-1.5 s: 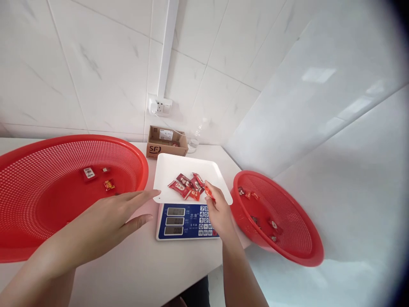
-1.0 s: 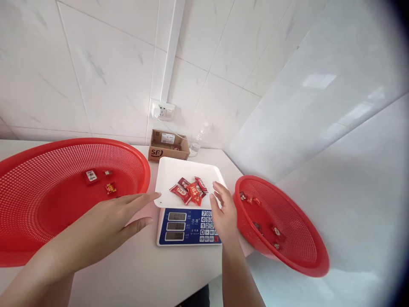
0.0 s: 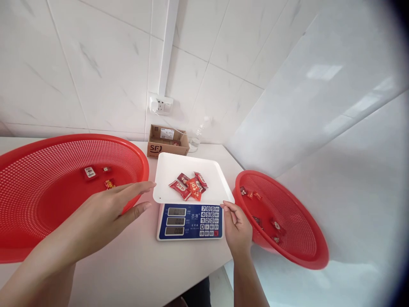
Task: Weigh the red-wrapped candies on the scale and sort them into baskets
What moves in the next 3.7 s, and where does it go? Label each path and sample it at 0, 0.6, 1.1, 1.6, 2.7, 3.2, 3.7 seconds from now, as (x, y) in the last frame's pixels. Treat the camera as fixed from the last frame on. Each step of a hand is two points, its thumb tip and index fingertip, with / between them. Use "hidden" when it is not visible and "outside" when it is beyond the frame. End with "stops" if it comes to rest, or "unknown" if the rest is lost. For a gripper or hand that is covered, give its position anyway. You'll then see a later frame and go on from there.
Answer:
long red candy with white edges: (201, 181) (201, 181) (201, 181) (201, 181) (201, 178) (172, 213) hidden
left hand: (147, 198)/(151, 184) (144, 201)/(150, 186) (139, 201)/(148, 187) (140, 201)/(149, 186) (144, 200)/(151, 186) (151, 210)/(155, 182) unknown
right hand: (226, 207)/(222, 203) (217, 206)/(213, 203) (211, 203)/(207, 199) (209, 202)/(207, 205) (203, 184)/(202, 179) (185, 222)/(187, 210) (196, 188)/(194, 183)

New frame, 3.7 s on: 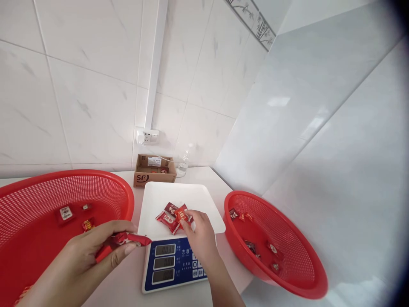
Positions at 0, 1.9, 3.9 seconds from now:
orange-red candy with gold print: (182, 216) (178, 205) (178, 205)
long red candy with white edges: hidden (145, 270) (182, 234)
right hand: (184, 219)/(183, 213) (146, 303)/(148, 266) (188, 247)/(189, 233)

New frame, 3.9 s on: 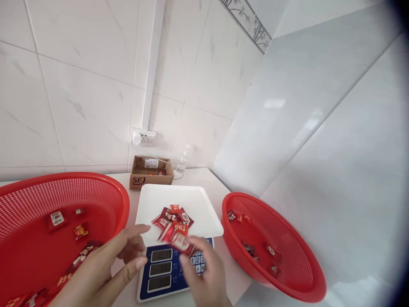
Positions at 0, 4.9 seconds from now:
orange-red candy with gold print: (174, 208) (219, 222)
long red candy with white edges: (178, 240) (193, 216)
left hand: (140, 254)/(144, 234) (110, 240)/(116, 213)
right hand: (185, 253)/(186, 238) (223, 219)/(221, 217)

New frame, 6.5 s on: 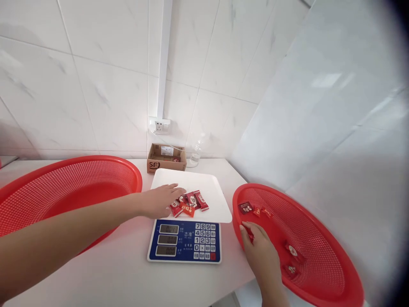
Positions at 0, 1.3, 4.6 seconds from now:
left hand: (170, 213)/(186, 193) (127, 185)/(131, 171) (147, 215)/(155, 207)

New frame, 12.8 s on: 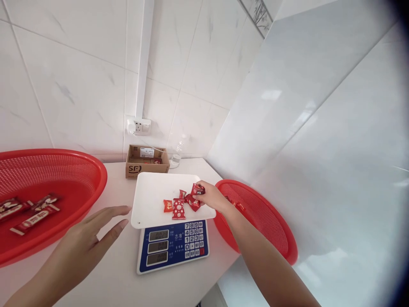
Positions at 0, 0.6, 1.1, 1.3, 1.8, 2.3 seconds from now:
bunch of small red candies: (193, 202) (189, 208) (185, 209) stops
dark red square candy: (198, 190) (196, 193) (193, 184) (182, 183) (178, 190) (194, 183)
right hand: (194, 196)/(193, 191) (192, 200)/(196, 198) (189, 191)/(188, 188) (178, 189)/(180, 187) (170, 197)/(171, 192) (187, 188)/(189, 187)

